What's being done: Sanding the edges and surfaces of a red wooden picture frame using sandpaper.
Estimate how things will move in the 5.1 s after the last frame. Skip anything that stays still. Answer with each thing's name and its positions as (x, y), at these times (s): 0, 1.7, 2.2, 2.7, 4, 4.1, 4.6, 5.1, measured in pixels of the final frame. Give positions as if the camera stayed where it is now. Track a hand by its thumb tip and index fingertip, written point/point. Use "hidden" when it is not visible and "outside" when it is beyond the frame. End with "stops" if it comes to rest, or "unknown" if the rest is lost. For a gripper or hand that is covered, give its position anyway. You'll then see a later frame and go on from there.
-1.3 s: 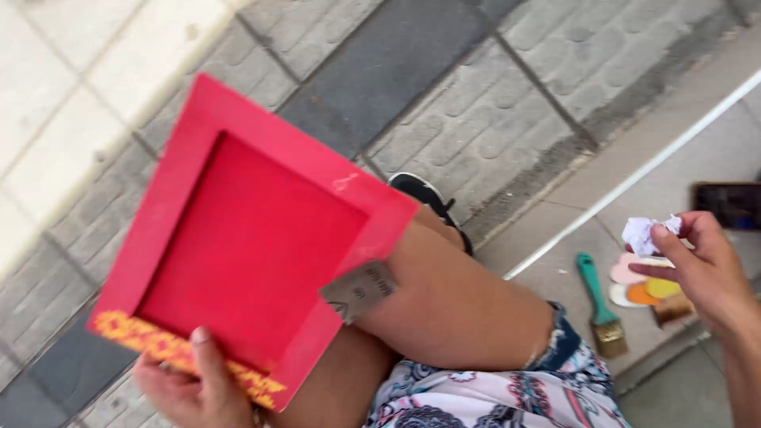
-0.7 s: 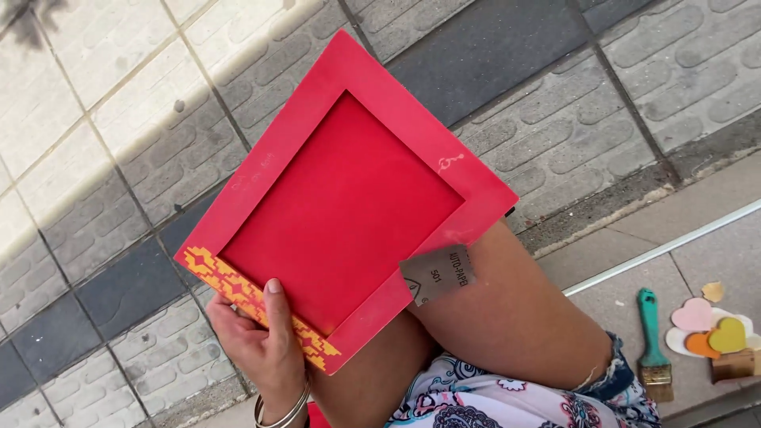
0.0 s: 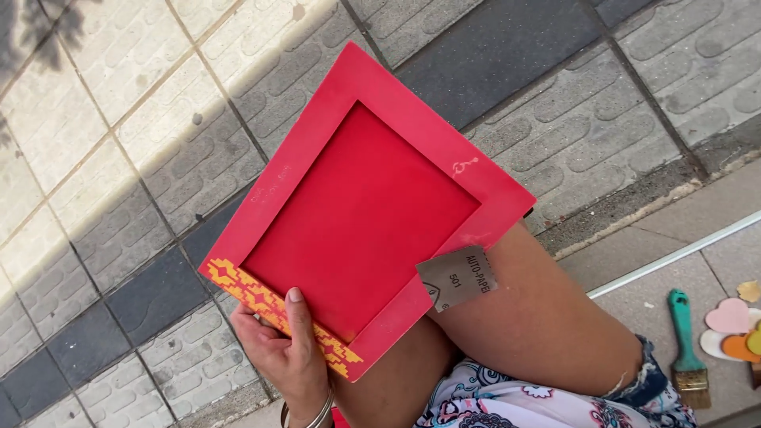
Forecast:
red wooden picture frame with yellow pattern: (360, 219) (353, 204) (362, 227) (353, 219) (369, 220) (367, 220) (317, 244) (335, 231)
small piece of sandpaper: (457, 277) (457, 277) (457, 277) (457, 277) (457, 277) (457, 277) (427, 278) (412, 261)
left hand: (300, 292)/(280, 296) (293, 287)/(271, 291) (300, 300)/(279, 301) (293, 296)/(273, 299) (311, 292)/(284, 296) (310, 293)/(282, 297) (284, 323)/(252, 333) (297, 308)/(282, 311)

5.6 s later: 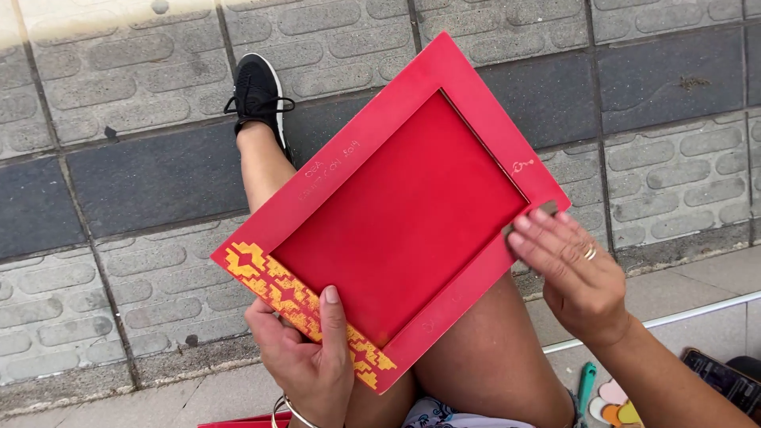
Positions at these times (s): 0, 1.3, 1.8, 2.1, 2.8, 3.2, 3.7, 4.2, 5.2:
red wooden picture frame with yellow pattern: (396, 216) (401, 222) (399, 223) (399, 223) (400, 226) (402, 222) (402, 224) (392, 234) (399, 225)
small piece of sandpaper: (529, 224) (554, 213) (564, 220) (567, 222) (479, 277) (610, 229) (529, 269) (619, 196) (516, 217)
left hand: (331, 296)/(293, 294) (333, 292)/(297, 290) (331, 294)/(295, 290) (330, 293)/(296, 291) (332, 294)/(298, 290) (332, 294)/(300, 291) (330, 290)/(297, 284) (330, 304)/(300, 302) (349, 319)/(323, 311)
right hand: (505, 274)/(490, 260) (529, 263)/(515, 252) (529, 276)/(516, 262) (530, 277)/(516, 264) (501, 293)/(481, 276) (612, 238)/(613, 212) (526, 298)/(519, 287) (610, 221)/(607, 204) (528, 245)/(518, 230)

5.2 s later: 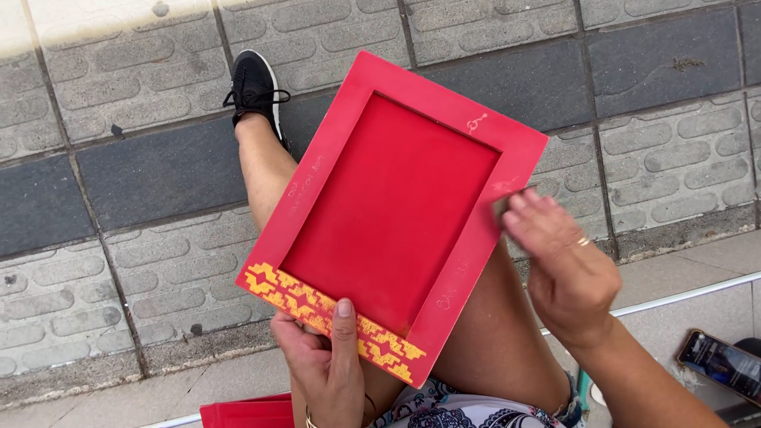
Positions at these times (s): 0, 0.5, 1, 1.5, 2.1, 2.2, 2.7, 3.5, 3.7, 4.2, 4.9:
red wooden picture frame with yellow pattern: (391, 214) (395, 199) (396, 195) (401, 193) (401, 193) (405, 190) (402, 196) (402, 193) (401, 191) (397, 190) (409, 213)
small piece of sandpaper: (512, 204) (471, 262) (439, 274) (462, 255) (448, 277) (490, 226) (450, 324) (475, 268) (483, 269) (438, 349) (473, 301)
left hand: (341, 312)/(315, 304) (379, 318)/(390, 328) (381, 317)/(390, 321) (387, 319)/(395, 320) (389, 323)/(395, 317) (391, 322)/(395, 320) (390, 324)/(395, 318) (391, 317)/(403, 341) (393, 317)/(404, 339) (395, 318)/(406, 331) (394, 328)/(404, 342)
right hand: (524, 233)/(514, 218) (475, 309)/(457, 291) (450, 312)/(433, 297) (458, 304)/(441, 288) (454, 319)/(437, 300) (467, 289)/(454, 274) (466, 337)/(454, 321) (483, 290)/(459, 276) (490, 267)/(470, 258) (450, 334)/(426, 315) (482, 301)/(458, 284)

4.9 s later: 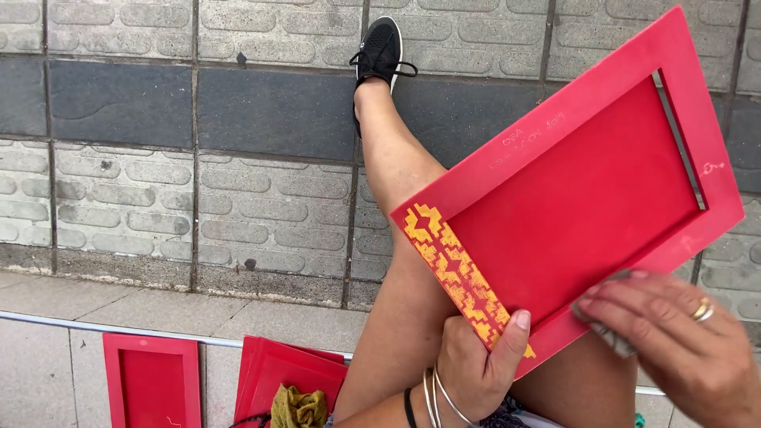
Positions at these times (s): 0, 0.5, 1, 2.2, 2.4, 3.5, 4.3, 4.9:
red wooden picture frame with yellow pattern: (574, 202) (579, 192) (574, 185) (553, 195) (547, 196) (522, 196) (536, 185) (548, 185)
small piece of sandpaper: (604, 315) (731, 260) (590, 352) outside outside (724, 167) (633, 346) (623, 339)
left hand: (520, 316)/(520, 333) (520, 300)/(521, 334) (517, 298)/(523, 327) (519, 321)/(528, 340) (541, 338)/(550, 336) (596, 343)/(595, 335) (590, 338)/(595, 331) (586, 336)/(588, 326)
right hand: (612, 319)/(592, 293) (684, 259)/(689, 252) (603, 343)/(602, 326) outside outside (705, 182)/(715, 154) (619, 379)/(612, 363) (637, 362)/(622, 347)

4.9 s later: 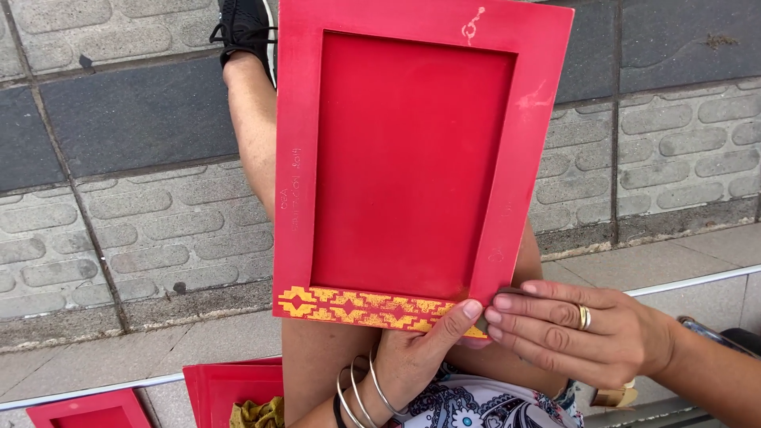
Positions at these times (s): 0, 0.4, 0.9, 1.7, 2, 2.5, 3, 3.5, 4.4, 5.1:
red wooden picture frame with yellow pattern: (411, 166) (412, 169) (410, 167) (414, 163) (415, 155) (385, 171) (379, 175) (380, 176) (375, 177) (374, 175)
small piece of sandpaper: (505, 303) (523, 233) (496, 265) (513, 275) (516, 269) (536, 246) (475, 284) (547, 241) (489, 286) (524, 267)
left hand: (469, 312)/(475, 298) (466, 318)/(478, 309) (471, 325)/(481, 317) (423, 327)/(444, 302) (272, 344)/(266, 313) (333, 243)/(327, 249) (349, 274)/(329, 277) (348, 274)/(329, 274) (339, 273)/(324, 274) (338, 273)/(325, 276)
right hand: (521, 322)/(503, 313) (523, 292)/(495, 276) (513, 307)/(484, 289) (532, 328)/(502, 307) (533, 319)/(500, 304) (529, 303)/(503, 288) (492, 308)/(478, 292) (509, 294)/(500, 279) (485, 323)/(473, 310) (506, 309)/(494, 298)

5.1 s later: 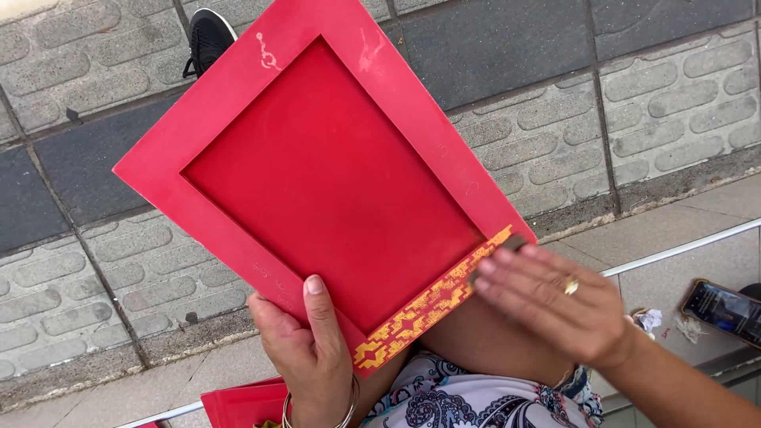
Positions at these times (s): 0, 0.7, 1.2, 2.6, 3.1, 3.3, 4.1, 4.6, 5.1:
small piece of sandpaper: (499, 257) (531, 220) (531, 222) (493, 187) (576, 245) (537, 272) (532, 249) (554, 249) (619, 263)
right hand: (487, 302)/(472, 292) (508, 280)/(494, 271) (523, 269)/(509, 261) (517, 206)/(515, 196) (574, 267)/(573, 268) (536, 303)/(526, 301) (521, 295)/(510, 287) (575, 264)/(581, 260) (612, 247)/(619, 242)

